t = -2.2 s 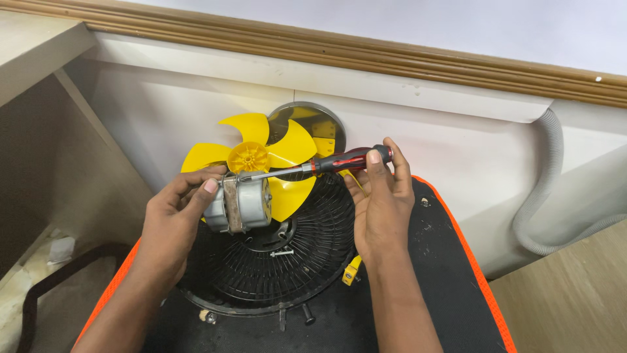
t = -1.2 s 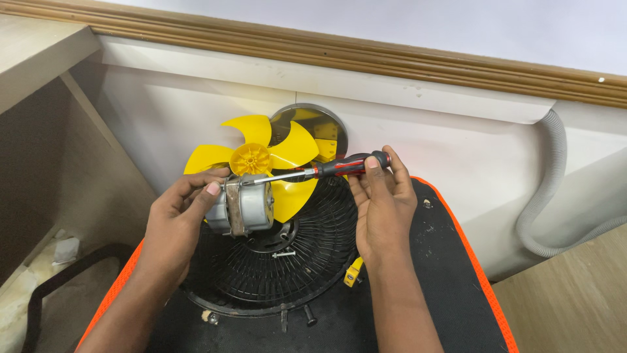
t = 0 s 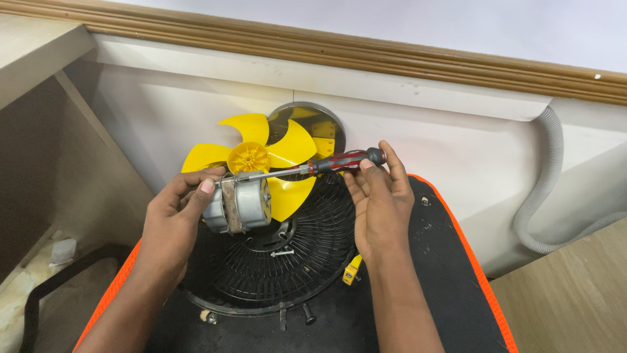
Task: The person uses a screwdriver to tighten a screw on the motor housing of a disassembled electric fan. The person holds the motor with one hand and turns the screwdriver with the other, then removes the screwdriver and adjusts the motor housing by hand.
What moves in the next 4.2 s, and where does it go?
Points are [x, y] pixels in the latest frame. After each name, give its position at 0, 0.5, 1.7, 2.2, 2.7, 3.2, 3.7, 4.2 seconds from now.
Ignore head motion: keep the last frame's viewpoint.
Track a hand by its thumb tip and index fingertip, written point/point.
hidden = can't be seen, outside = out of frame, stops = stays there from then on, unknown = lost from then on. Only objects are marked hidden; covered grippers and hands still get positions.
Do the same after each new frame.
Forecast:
red and black screwdriver: [315, 167] [316, 172] [306, 226] [292, 241] stops
silver fan motor: [237, 203] [236, 206] [237, 204] [237, 205] [237, 206] [239, 209] [239, 219] [241, 222]
long silver bolt: [233, 179] [233, 179] [233, 179] [233, 179] [245, 193] [276, 194] [272, 174] [269, 178]
left hand: [210, 183]/[218, 175] [205, 181]/[210, 179] [208, 180]/[212, 179] [213, 181]/[216, 177] [212, 182]/[215, 177] [197, 174]/[203, 171] [220, 182]/[224, 175] [243, 179]/[246, 174]
right hand: [364, 161]/[378, 141] [368, 162]/[380, 141] [321, 179]/[332, 160] [260, 194]/[259, 175] [248, 198]/[248, 186] [276, 188]/[278, 176] [274, 177]/[273, 165] [271, 180]/[272, 169]

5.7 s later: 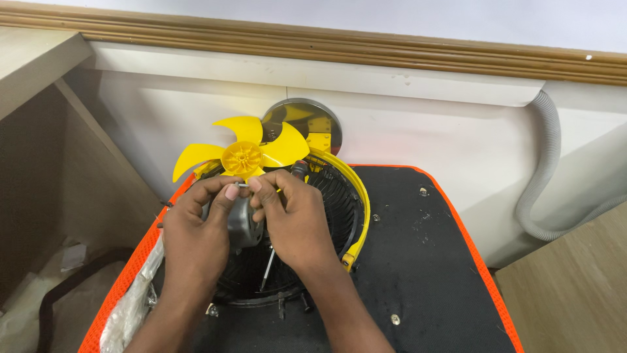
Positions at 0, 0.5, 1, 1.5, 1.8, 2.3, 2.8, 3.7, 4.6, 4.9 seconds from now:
left hand: [235, 188]/[238, 185] [233, 188]/[238, 187] [229, 190]/[235, 187] [226, 190]/[233, 186] [226, 195]/[233, 189] [230, 196]/[236, 193] [229, 197]/[233, 193] [232, 202]/[233, 190] stops
right hand: [251, 182]/[252, 192] [244, 188]/[251, 182] [239, 193]/[247, 190] [241, 195]/[247, 187] [238, 198]/[249, 184] [239, 194]/[246, 196] [241, 194]/[246, 202] [240, 200]/[246, 201] stops

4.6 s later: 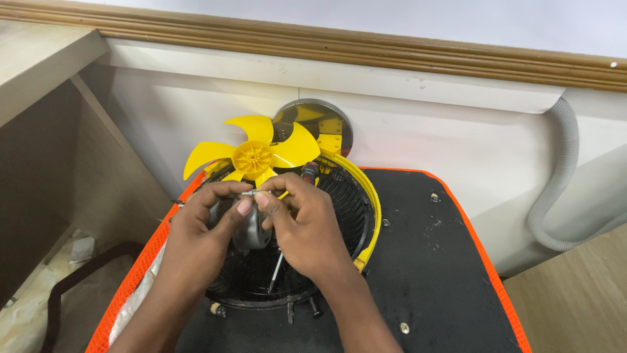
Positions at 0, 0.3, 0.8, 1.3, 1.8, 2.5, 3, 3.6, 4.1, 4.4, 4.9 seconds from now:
red and black screwdriver: [288, 233] [288, 233] [288, 233] [288, 233] [288, 233] [288, 233] [288, 233] [288, 233] [301, 225] [307, 226] [319, 200]
silver fan motor: [242, 224] [242, 223] [241, 223] [240, 223] [237, 221] [242, 217] [242, 216] [244, 212] [253, 215] [270, 213] [271, 196]
long silver bolt: [253, 193] [255, 194] [254, 195] [253, 195] [251, 199] [274, 254] [274, 258] stops
left hand: [249, 203]/[249, 193] [247, 199]/[250, 196] [249, 202]/[246, 191] [254, 206]/[252, 194] [256, 216]/[249, 193] [272, 227]/[259, 191] [267, 224]/[258, 193] [257, 254]/[259, 179] [267, 254]/[255, 184] [281, 247]/[277, 186] [277, 187]/[258, 147]
right hand: [256, 196]/[259, 197] [255, 200]/[260, 199] [255, 204]/[258, 205] [256, 193]/[265, 207] [254, 195]/[266, 216] [276, 246]/[279, 242] [284, 252]/[281, 251] [282, 248]/[281, 247] [290, 193]/[324, 170] [306, 190]/[341, 156] [343, 163]/[374, 132]

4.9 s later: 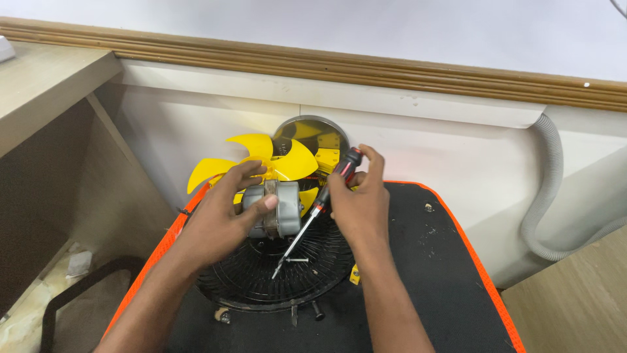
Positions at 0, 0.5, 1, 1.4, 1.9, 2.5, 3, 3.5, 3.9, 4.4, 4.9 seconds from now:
red and black screwdriver: [316, 210] [349, 174] [350, 171] [348, 175] [343, 168] [339, 166] [335, 162] [331, 159] [327, 158] [324, 160] [321, 163]
left hand: [276, 201]/[258, 164] [248, 193]/[260, 184] [278, 245]/[254, 175] [275, 228]/[258, 182] [262, 213]/[249, 183] [252, 210]/[245, 183] [247, 206]/[244, 188] [241, 206]/[245, 203] stops
right hand: [336, 178]/[364, 150] [381, 163]/[419, 156] [382, 166]/[419, 159] [379, 166]/[414, 158] [371, 156]/[410, 144] [368, 154]/[405, 142] [359, 149]/[401, 133] [360, 146]/[397, 128] [364, 149]/[394, 129] [362, 147]/[394, 132] [365, 150]/[393, 135]

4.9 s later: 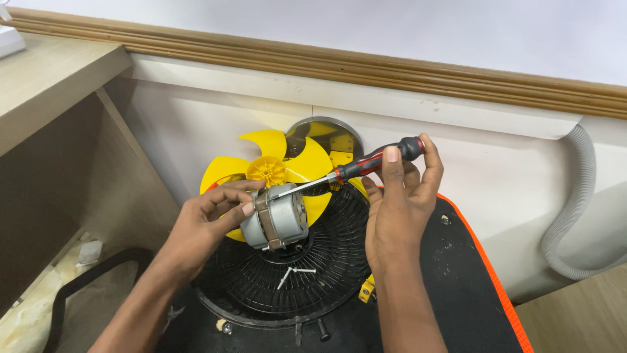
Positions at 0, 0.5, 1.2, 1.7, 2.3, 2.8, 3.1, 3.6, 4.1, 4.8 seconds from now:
red and black screwdriver: [345, 172] [343, 172] [349, 175] [348, 174] [348, 178] [348, 177] [348, 179] [347, 178] [346, 178] [346, 185]
right hand: [391, 155]/[421, 139] [395, 157]/[422, 135] [391, 157]/[425, 136] [390, 158]/[422, 138] [392, 158]/[421, 141] [391, 160]/[420, 142] [389, 163]/[419, 146] [389, 159]/[420, 148] [393, 167]/[421, 149] [394, 169]/[421, 155]

